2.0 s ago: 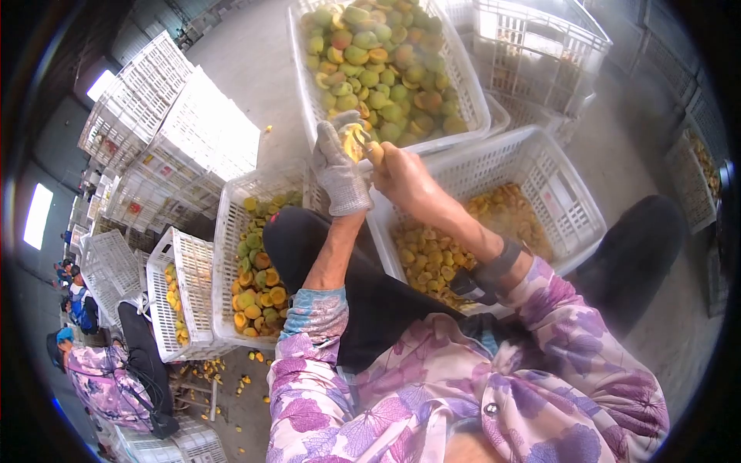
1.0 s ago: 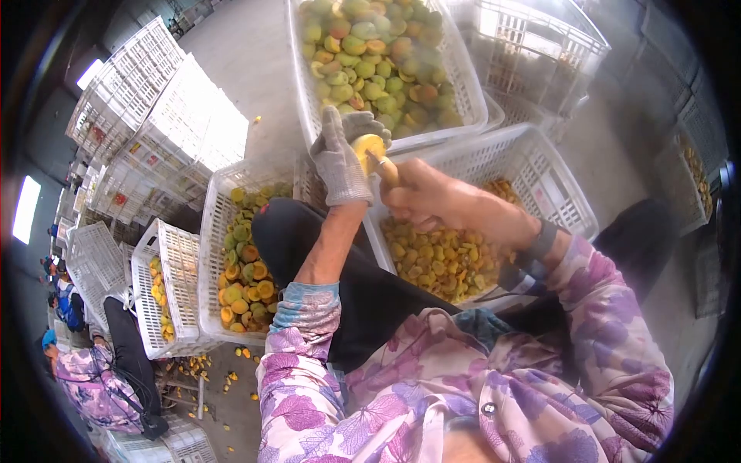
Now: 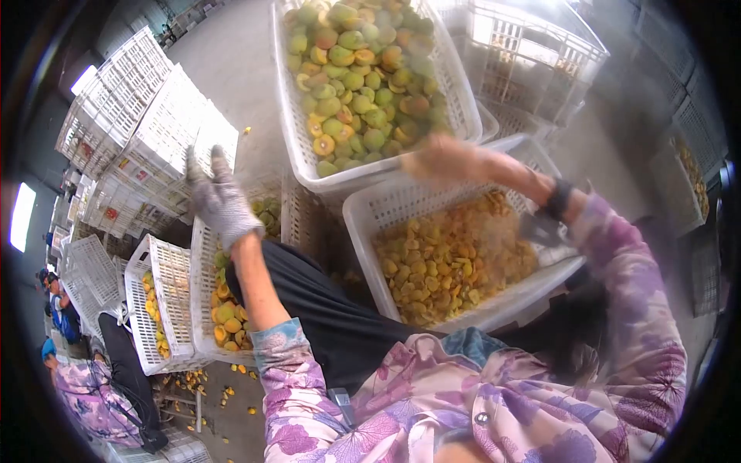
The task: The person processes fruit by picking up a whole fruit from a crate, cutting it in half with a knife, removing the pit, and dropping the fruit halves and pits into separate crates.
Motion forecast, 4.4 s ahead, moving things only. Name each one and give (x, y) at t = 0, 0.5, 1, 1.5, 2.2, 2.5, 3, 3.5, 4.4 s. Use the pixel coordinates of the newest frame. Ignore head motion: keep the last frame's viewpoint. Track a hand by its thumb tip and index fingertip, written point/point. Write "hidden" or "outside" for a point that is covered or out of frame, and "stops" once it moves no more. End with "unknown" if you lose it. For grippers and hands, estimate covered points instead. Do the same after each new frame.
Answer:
wooden-handled pitting knife: (410, 163) (393, 150) (369, 133) (334, 165) (332, 185) (338, 195) hidden hidden (358, 150)
yellow-green peach half: hidden hidden (315, 154) (310, 164) (316, 177) (322, 184) (356, 207) hidden hidden
peach pit with yellow flesh: hidden hidden (316, 154) (316, 158) (319, 177) (325, 183) (382, 245) hidden hidden
left hand: (220, 146)/(203, 150) (303, 142)/(319, 141) (291, 141)/(311, 129) (269, 142)/(309, 138) (279, 150)/(316, 156) (288, 149)/(315, 167) (317, 154)/(340, 175) (201, 196)/(217, 175) (285, 142)/(308, 130)
right hand: (418, 171)/(418, 167) (372, 138)/(363, 126) (359, 161)/(368, 143) (351, 186)/(352, 171) (348, 208)/(349, 202) (351, 209)/(351, 208) (459, 222)/(448, 216) (361, 109)/(367, 108) (362, 172)/(365, 158)

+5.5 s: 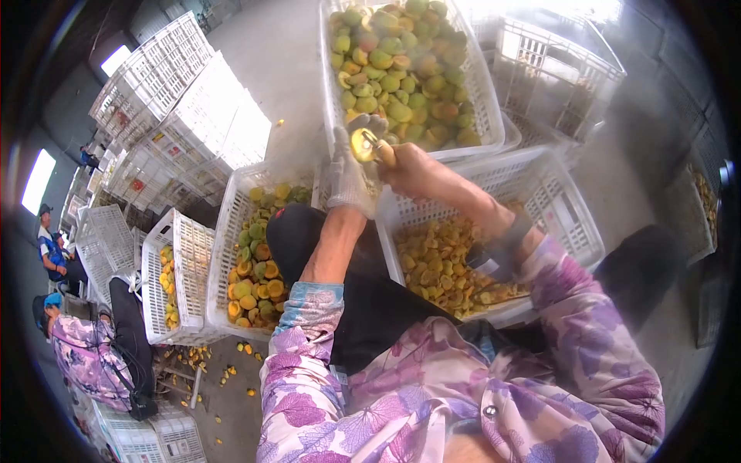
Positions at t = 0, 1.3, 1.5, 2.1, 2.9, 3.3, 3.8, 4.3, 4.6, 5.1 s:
wooden-handled pitting knife: (383, 152) (391, 160) (396, 146) (401, 193) (351, 82) (380, 96) (368, 138) (360, 141) (382, 160) (386, 166)
yellow-green peach half: (364, 145) (379, 148) (378, 135) (387, 173) hidden hidden hidden hidden hidden hidden
yellow-green peach half: hidden hidden hidden hidden hidden (350, 116) (340, 133) (344, 138) (359, 147) (370, 157)
left hand: (342, 126)/(367, 122) (374, 116)/(372, 141) (354, 113)/(380, 123) (364, 123)/(388, 153) (312, 131)/(324, 130) (319, 130)/(345, 121) (317, 125)/(343, 117) (319, 125)/(346, 120) (336, 124)/(361, 129) (336, 130)/(367, 141)
right hand: (385, 170)/(387, 171) (406, 178)/(399, 164) (401, 164)/(404, 175) (411, 219)/(415, 222) (360, 96)/(357, 80) (369, 107)/(373, 115) (381, 155)/(382, 139) (372, 161)/(370, 142) (384, 183)/(391, 189) (402, 188)/(385, 161)

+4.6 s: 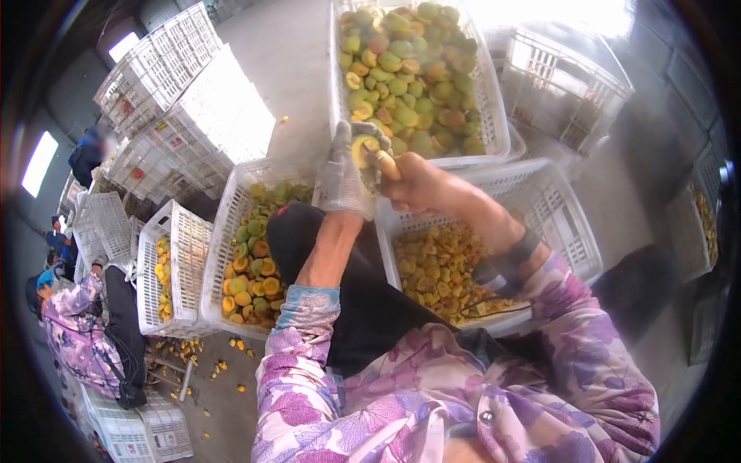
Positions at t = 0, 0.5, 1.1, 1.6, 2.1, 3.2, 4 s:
wooden-handled pitting knife: (387, 164) (391, 171) (401, 177) (421, 225) hidden (389, 148) (408, 186)
yellow-green peach half: (365, 150) (375, 161) (387, 164) (410, 203) hidden hidden hidden
yellow-green peach half: hidden hidden hidden hidden hidden (375, 140) (405, 175)
left hand: (342, 125)/(368, 132) (342, 132)/(373, 145) (361, 122)/(385, 146) (387, 148)/(404, 172) (312, 132)/(310, 133) (364, 128)/(371, 118) (396, 132)/(410, 163)
right hand: (387, 188)/(394, 194) (406, 194)/(390, 166) (412, 207)/(414, 206) (435, 245)/(433, 238) (418, 138)/(425, 134) (394, 164)/(404, 154) (415, 207)/(413, 200)

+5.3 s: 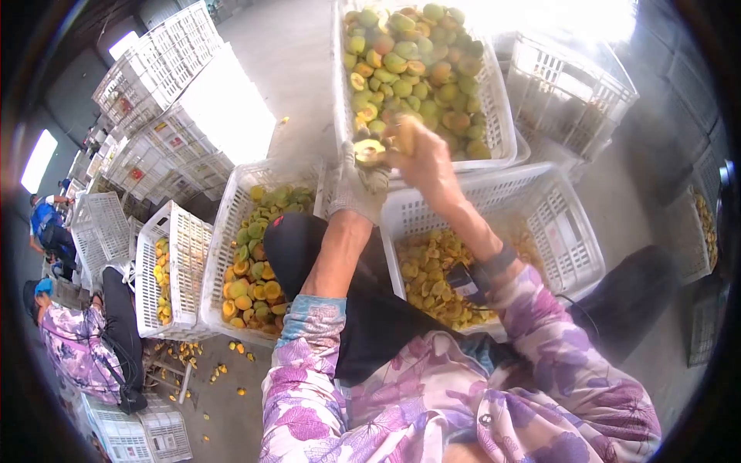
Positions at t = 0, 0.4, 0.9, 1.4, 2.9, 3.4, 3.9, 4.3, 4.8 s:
wooden-handled pitting knife: (404, 131) (387, 158) (412, 163) (400, 173) (401, 164) (400, 187) (432, 214) (443, 180) (389, 117)
yellow-green peach half: (369, 152) (372, 148) (400, 151) (389, 164) (385, 167) (389, 171) (410, 199) hidden hidden
left hand: (343, 138)/(366, 132) (363, 136)/(372, 130) (382, 132)/(399, 129) (362, 134)/(384, 144) (361, 139)/(378, 149) (360, 135)/(379, 156) (397, 138)/(404, 175) (285, 128)/(265, 128) (328, 144)/(342, 144)
right hand: (391, 151)/(395, 132) (399, 177)/(404, 171) (417, 180)/(417, 179) (415, 194)/(416, 172) (433, 174)/(417, 146) (402, 206)/(403, 192) (437, 227)/(442, 225) (458, 197)/(452, 191) (390, 144)/(375, 130)

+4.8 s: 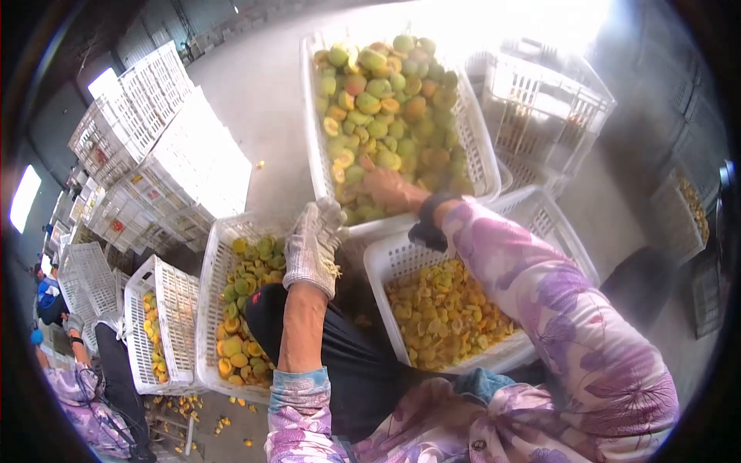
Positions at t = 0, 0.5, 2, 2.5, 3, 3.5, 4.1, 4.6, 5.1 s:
wooden-handled pitting knife: (367, 163) (385, 167) (390, 244) (394, 230) (399, 214) (404, 198) (392, 219) (415, 219) (404, 246)
yellow-green peach half: hidden (361, 207) (376, 238) (319, 219) hidden hidden hidden hidden hidden
yellow-green peach half: hidden hidden hidden hidden hidden (371, 207) (377, 214) (401, 214) (394, 234)
peach pit with yellow flesh: hidden hidden hidden hidden hidden hidden (380, 212) (401, 214) (396, 235)
left hand: (307, 204)/(322, 200) (356, 194)/(369, 182) (336, 198)/(364, 227) (298, 196)/(301, 201) (332, 196)/(331, 192) (346, 190)/(373, 183) (348, 188)/(384, 192) (374, 180)/(407, 192) (359, 195)/(390, 214)
right hand: (370, 192)/(354, 179) (373, 187)/(375, 168) (398, 271)/(396, 267) (472, 267)/(465, 261) (399, 202)/(399, 192) (393, 212)/(401, 196) (401, 237)/(408, 228) (419, 237)/(416, 228) (410, 260)/(414, 254)

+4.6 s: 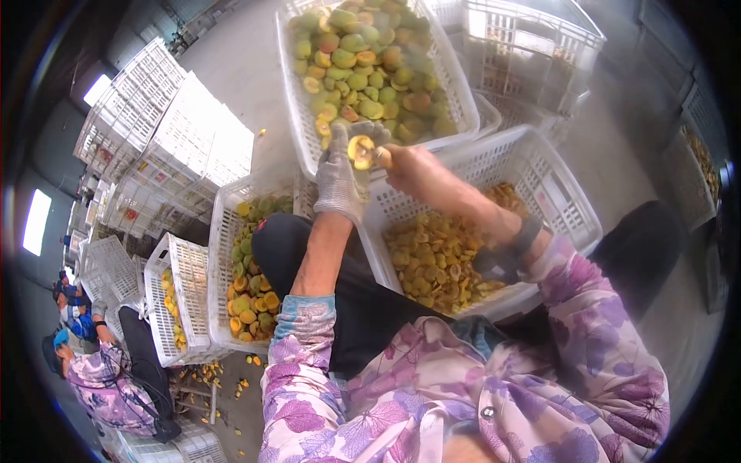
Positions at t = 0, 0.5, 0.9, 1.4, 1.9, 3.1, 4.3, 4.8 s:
wooden-handled pitting knife: (382, 157) (372, 184) (405, 196) (370, 142) (339, 96) (351, 159) (374, 186) (424, 199)
yellow-green peach half: (361, 152) (361, 173) (342, 170) hidden hidden hidden hidden hidden
yellow-green peach half: hidden hidden hidden hidden hidden (332, 152) (360, 173) (358, 181)
peach pit with yellow flesh: (361, 152) (363, 174) (389, 200) hidden hidden hidden hidden hidden
peach pit with yellow flesh: hidden hidden hidden hidden hidden (334, 152) (363, 173) (399, 207)
left hand: (331, 123)/(366, 130) (323, 140)/(353, 154) (305, 134)/(330, 146) (259, 157)/(259, 152) (289, 152)/(314, 145) (317, 135)/(332, 136) (328, 135)/(354, 156) (320, 136)/(343, 153)
right hand: (387, 175)/(385, 166) (378, 197)/(383, 191) (428, 208)/(419, 201) (343, 140)/(340, 125) (333, 130)/(337, 109) (364, 182)/(363, 167) (393, 211)/(387, 202) (449, 211)/(434, 199)

